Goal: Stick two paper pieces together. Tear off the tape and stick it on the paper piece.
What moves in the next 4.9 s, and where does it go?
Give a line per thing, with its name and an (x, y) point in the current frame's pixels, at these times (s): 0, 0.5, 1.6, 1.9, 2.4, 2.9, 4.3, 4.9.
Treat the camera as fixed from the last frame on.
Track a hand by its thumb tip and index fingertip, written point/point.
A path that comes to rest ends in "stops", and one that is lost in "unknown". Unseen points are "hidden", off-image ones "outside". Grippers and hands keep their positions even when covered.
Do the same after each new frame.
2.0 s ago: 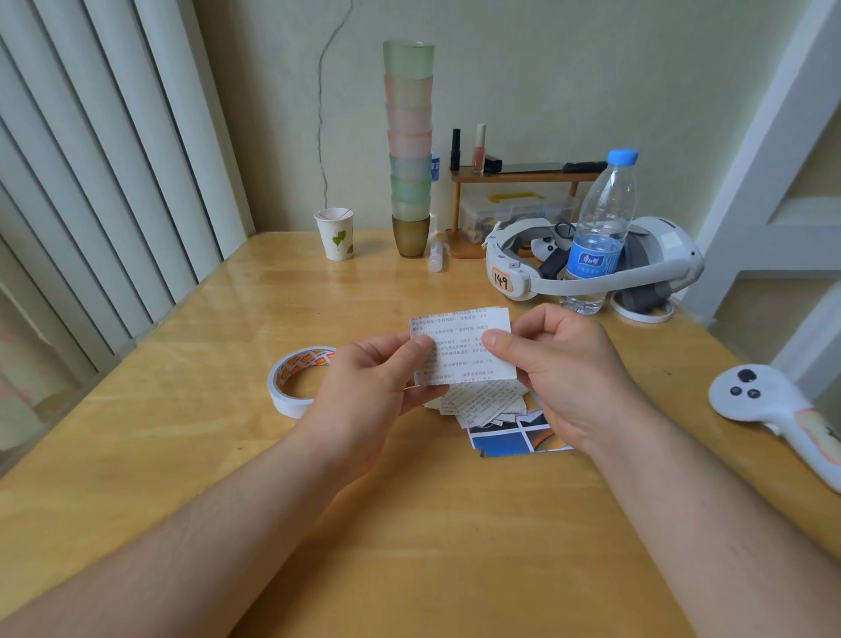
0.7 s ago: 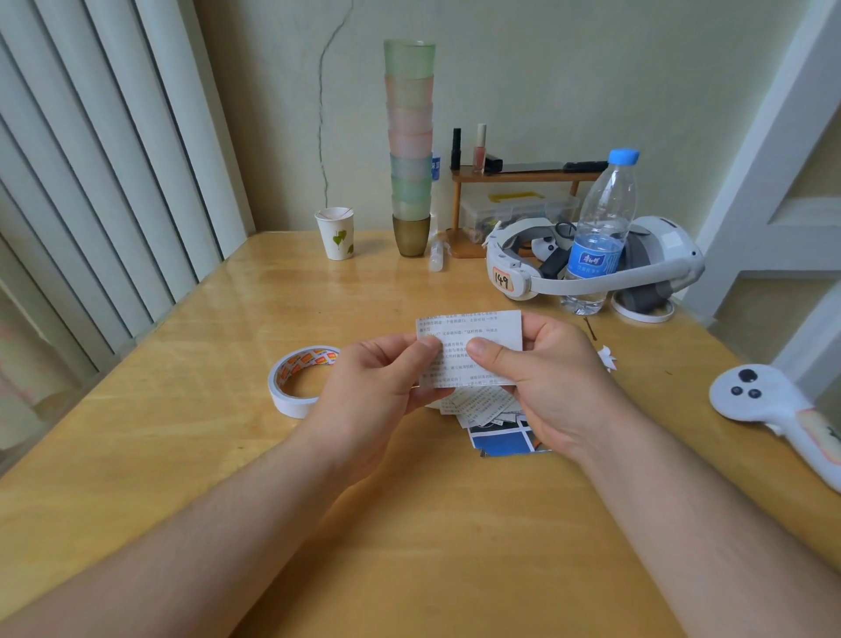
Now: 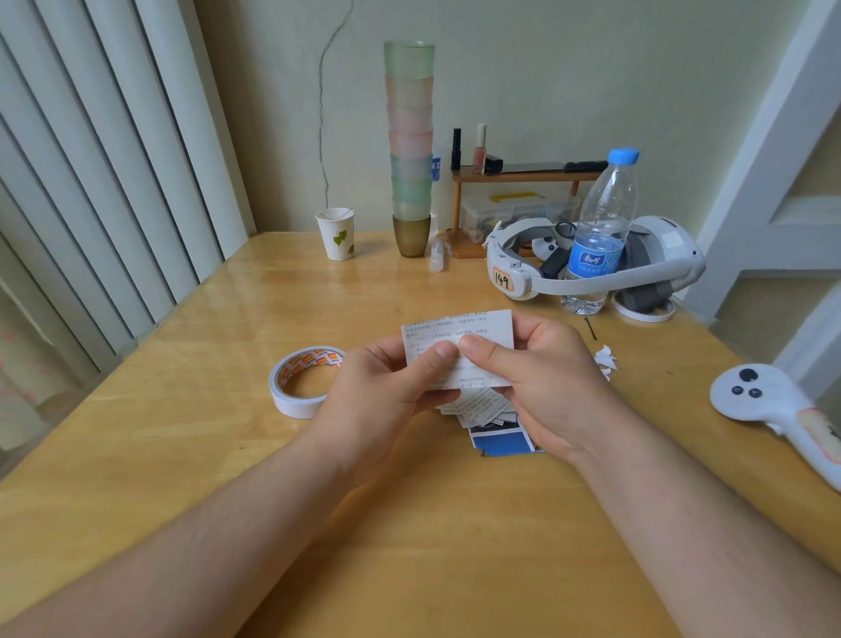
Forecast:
white printed paper piece: (459, 350) (461, 356) (449, 343) (466, 354) (460, 356) (444, 302) (385, 311) (385, 311)
roll of white double-sided tape: (309, 381) (309, 381) (309, 381) (309, 381) (309, 381) (309, 381) (316, 377) (373, 371)
left hand: (447, 348)/(460, 339) (449, 349)/(459, 342) (424, 336)/(439, 337) (444, 345)/(459, 344) (439, 344)/(457, 350) (413, 308)/(423, 326) (347, 398)/(310, 400) (391, 400)/(378, 390)
right hand: (464, 345)/(458, 329) (458, 345)/(455, 340) (467, 330)/(455, 351) (463, 343)/(452, 334) (462, 337)/(450, 344) (457, 308)/(452, 292) (409, 383)/(394, 377) (395, 383)/(387, 354)

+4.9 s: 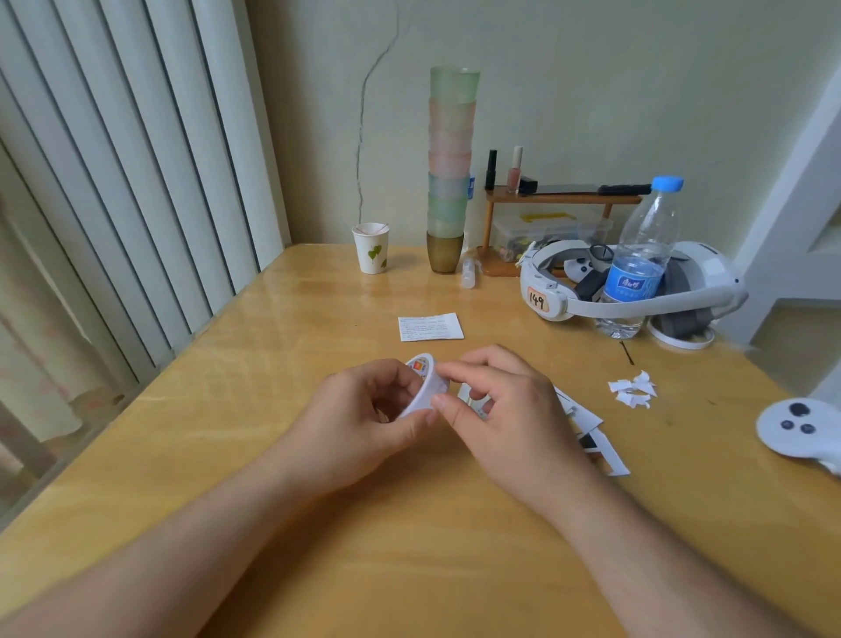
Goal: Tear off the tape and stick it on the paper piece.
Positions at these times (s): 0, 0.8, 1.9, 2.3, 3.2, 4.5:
roll of white double-sided tape: (419, 387) (409, 398) (400, 393) (403, 394) (379, 383) (329, 408)
small piece of white tape: hidden hidden hidden hidden (428, 387) (480, 338)
left hand: (434, 416)/(422, 406) (419, 392)/(414, 393) (418, 392)/(422, 389) (431, 382)/(423, 395) (384, 343)/(384, 355) (477, 356)/(495, 342)
right hand: (438, 399)/(431, 370) (434, 395)/(435, 390) (437, 395)/(432, 398) (439, 381)/(434, 388) (440, 381)/(433, 386) (498, 350)/(470, 336)

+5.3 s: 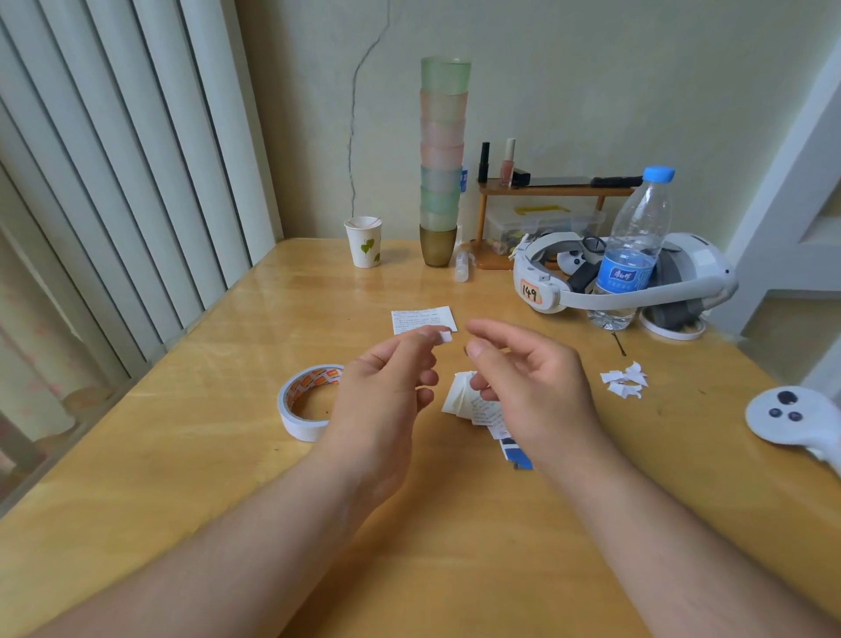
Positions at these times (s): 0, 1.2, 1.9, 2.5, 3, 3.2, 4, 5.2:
small piece of white tape: (444, 337) (472, 349) hidden hidden hidden hidden hidden (480, 342)
left hand: (432, 335)/(453, 341) (399, 318)/(488, 356) (444, 351)/(491, 353) (480, 389)/(483, 328) (492, 408)/(480, 330) (494, 407)/(480, 330) (488, 429)/(476, 340) (485, 420)/(490, 334)
right hand: (462, 335)/(464, 313) (484, 346)/(463, 341) (471, 358)/(471, 351) (479, 347)/(481, 353) (486, 351)/(477, 352) (486, 352)/(478, 354) (485, 356)/(483, 375) (481, 343)/(475, 347)

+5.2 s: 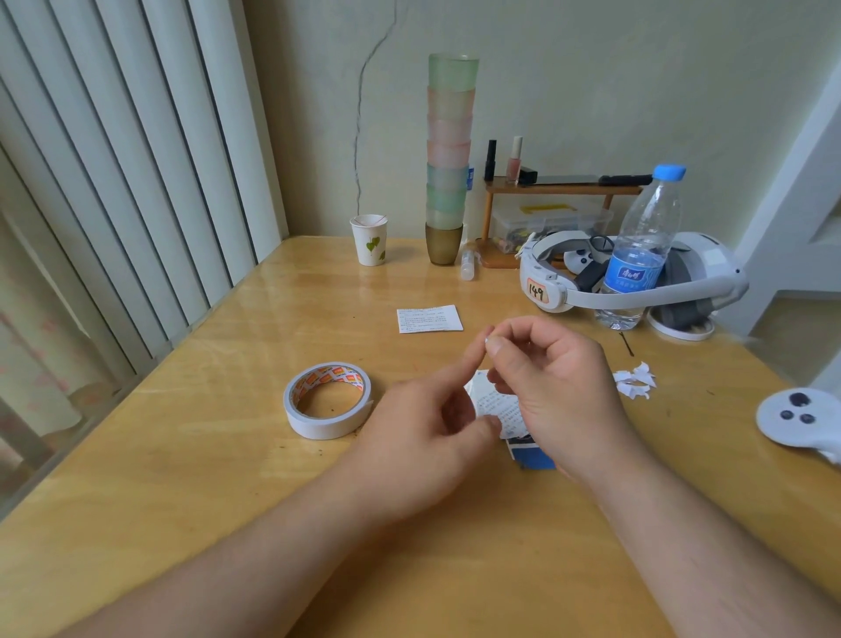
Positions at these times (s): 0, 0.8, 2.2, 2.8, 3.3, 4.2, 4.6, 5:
left hand: (492, 419)/(498, 332) (487, 390)/(506, 353) (474, 411)/(497, 356) (471, 398)/(498, 360) (472, 398)/(497, 358) (471, 398)/(499, 354) (478, 401)/(506, 356) (470, 398)/(502, 357)
right hand: (489, 342)/(483, 345) (483, 367)/(485, 358) (493, 353)/(492, 362) (496, 356)/(494, 365) (487, 364)/(483, 360) (488, 356)/(485, 356) (496, 356)/(493, 361) (502, 352)/(500, 359)

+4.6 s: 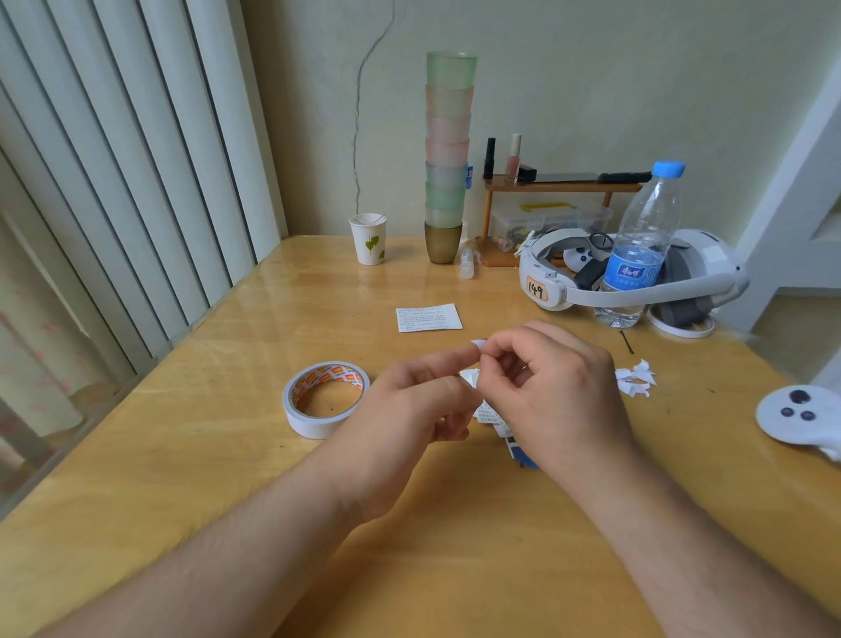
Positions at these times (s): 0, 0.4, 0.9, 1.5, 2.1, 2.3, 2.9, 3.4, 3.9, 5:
left hand: (476, 400)/(505, 355) (468, 396)/(500, 355) (477, 405)/(500, 350) (463, 403)/(480, 331) (465, 401)/(487, 332) (470, 403)/(489, 335) (475, 409)/(492, 326) (469, 405)/(486, 336) (488, 417)/(495, 322) (472, 375)/(509, 337)
right hand: (495, 354)/(492, 359) (501, 351)/(498, 358) (496, 351)/(492, 358) (490, 350)/(487, 359) (484, 357)/(475, 370) (487, 358)/(480, 372) (484, 350)/(479, 361) (485, 357)/(483, 368) (489, 352)/(478, 363) (489, 340)/(484, 351)

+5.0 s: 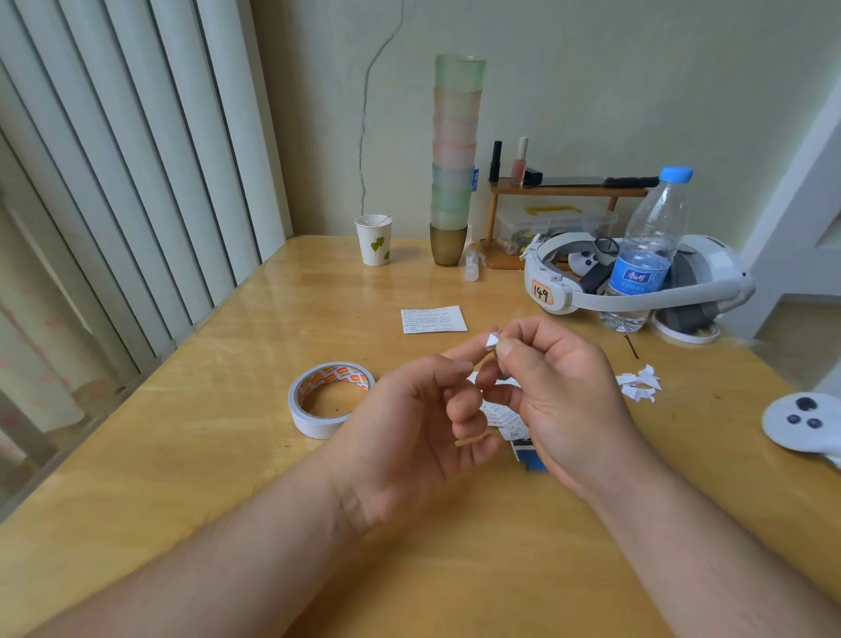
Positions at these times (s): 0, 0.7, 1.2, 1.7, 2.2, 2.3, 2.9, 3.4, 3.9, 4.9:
small piece of white tape: (493, 339) (497, 368) (491, 365) (485, 363) (481, 369) (482, 369) (480, 365) (492, 352) (490, 350) (486, 344)
left hand: (481, 378)/(518, 341) (489, 381)/(517, 359) (484, 377)/(509, 390) (477, 371)/(505, 383) (476, 377)/(495, 393) (477, 377)/(495, 392) (474, 365)/(501, 377) (481, 369)/(512, 383) (453, 357)/(504, 359) (438, 334)/(501, 357)
right hand: (498, 343)/(493, 354) (491, 368)/(491, 355) (486, 372)/(497, 375) (489, 370)/(487, 362) (488, 370)/(489, 370) (488, 369)/(489, 369) (491, 363)/(487, 365) (502, 347)/(497, 348) (508, 341)/(505, 340) (500, 352)/(496, 357)

